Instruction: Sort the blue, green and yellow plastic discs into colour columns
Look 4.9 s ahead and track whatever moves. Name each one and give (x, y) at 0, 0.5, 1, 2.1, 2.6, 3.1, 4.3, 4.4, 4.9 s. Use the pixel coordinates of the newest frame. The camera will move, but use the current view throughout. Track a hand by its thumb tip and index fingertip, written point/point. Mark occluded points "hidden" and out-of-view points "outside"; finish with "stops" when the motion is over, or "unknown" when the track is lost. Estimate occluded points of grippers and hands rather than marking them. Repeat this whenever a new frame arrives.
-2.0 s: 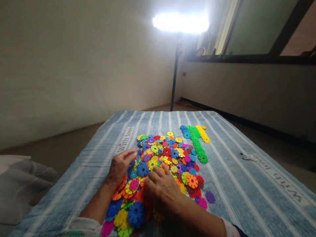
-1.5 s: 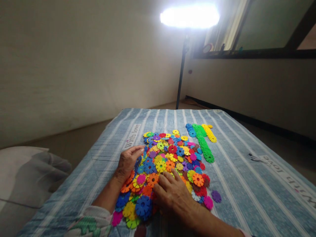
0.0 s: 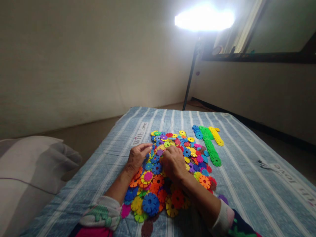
small yellow plastic disc: (175, 155) (198, 150) (215, 167) (232, 140) (218, 127) hidden (218, 128) stops
right hand: (163, 158)/(164, 159) (198, 152)/(195, 156) (220, 169)/(216, 173) (235, 143)/(227, 141) (220, 129)/(217, 127) unknown

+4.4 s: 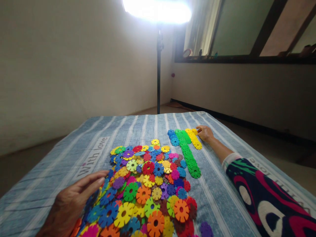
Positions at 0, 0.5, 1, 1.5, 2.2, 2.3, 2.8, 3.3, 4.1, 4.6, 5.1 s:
small yellow plastic disc: hidden hidden hidden hidden hidden hidden hidden (155, 207) (159, 204) (162, 202) (201, 193)
left hand: (105, 181)/(107, 175) (105, 182)/(107, 177) (101, 186)/(106, 181) (100, 188)/(105, 181) (102, 187)/(107, 181) (102, 187)/(107, 181) stops
right hand: (198, 134)/(195, 129) (198, 139)/(195, 136) (166, 188)/(167, 192) (162, 180)/(164, 188) (165, 189)/(164, 195) (165, 190)/(165, 197) (163, 192)/(164, 201) (161, 200)/(158, 209) (151, 212)/(152, 209) (165, 203)/(171, 208) (203, 194)/(203, 194)

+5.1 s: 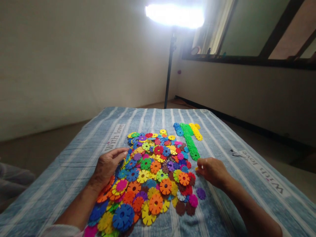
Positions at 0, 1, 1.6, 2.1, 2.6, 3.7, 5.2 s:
small yellow plastic disc: (198, 169) (203, 128) (199, 127) stops
right hand: (199, 170)/(200, 170) (203, 129)/(201, 129) (199, 129)/(197, 125) (202, 129)/(201, 129) (201, 130)/(200, 130) (160, 190)/(162, 187) (153, 211)/(156, 199)

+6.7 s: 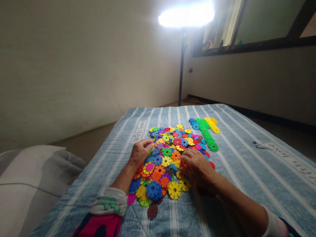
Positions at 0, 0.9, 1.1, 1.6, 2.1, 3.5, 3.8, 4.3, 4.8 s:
left hand: (154, 144)/(155, 144) (161, 162)/(168, 151) (160, 158)/(168, 149) (164, 159)/(169, 148) (167, 160)/(169, 151) (167, 159)/(169, 154) (164, 158)/(168, 155) (163, 159)/(168, 154) (163, 157)/(165, 157)

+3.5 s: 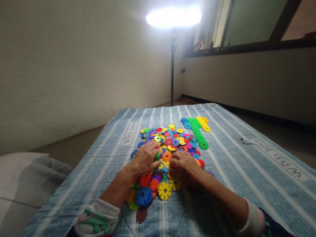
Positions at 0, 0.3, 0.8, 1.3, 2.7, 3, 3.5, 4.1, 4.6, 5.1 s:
green plastic disc: (157, 157) (157, 157) (156, 156) (156, 156) (168, 156) (170, 154) (170, 156) (170, 154) (206, 144) (206, 146)
left hand: (158, 161)/(161, 155) (155, 160)/(159, 156) (154, 161)/(159, 156) (154, 159)/(156, 159) (172, 161)/(173, 162) (173, 160)/(176, 160) (173, 161)/(176, 157) (175, 159)/(174, 162) (159, 146)/(157, 146) (135, 143)/(135, 143)
right hand: (170, 169)/(172, 168) (170, 170)/(173, 169) (170, 172)/(172, 169) (170, 171)/(172, 169) (173, 159)/(172, 158) (175, 158)/(172, 157) (174, 159)/(176, 159) (173, 158)/(174, 160) (208, 143)/(208, 145) (208, 145)/(203, 144)

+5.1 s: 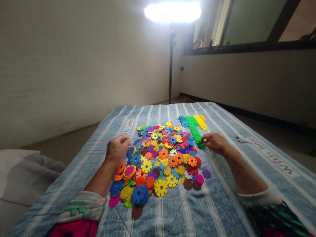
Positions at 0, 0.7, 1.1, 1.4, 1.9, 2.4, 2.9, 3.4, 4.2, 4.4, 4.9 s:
left hand: (131, 140)/(130, 140) (131, 144)/(131, 144) (131, 143)/(132, 144) (132, 144)/(134, 145) stops
right hand: (204, 143)/(200, 142) (204, 145)/(201, 140) (180, 158)/(177, 157) (163, 179)/(160, 177) (156, 187)/(152, 179) (154, 193)/(151, 179) (157, 187)/(156, 174) (160, 180)/(157, 171) (156, 184)/(154, 177) (156, 185)/(152, 176) (158, 183)/(156, 175)

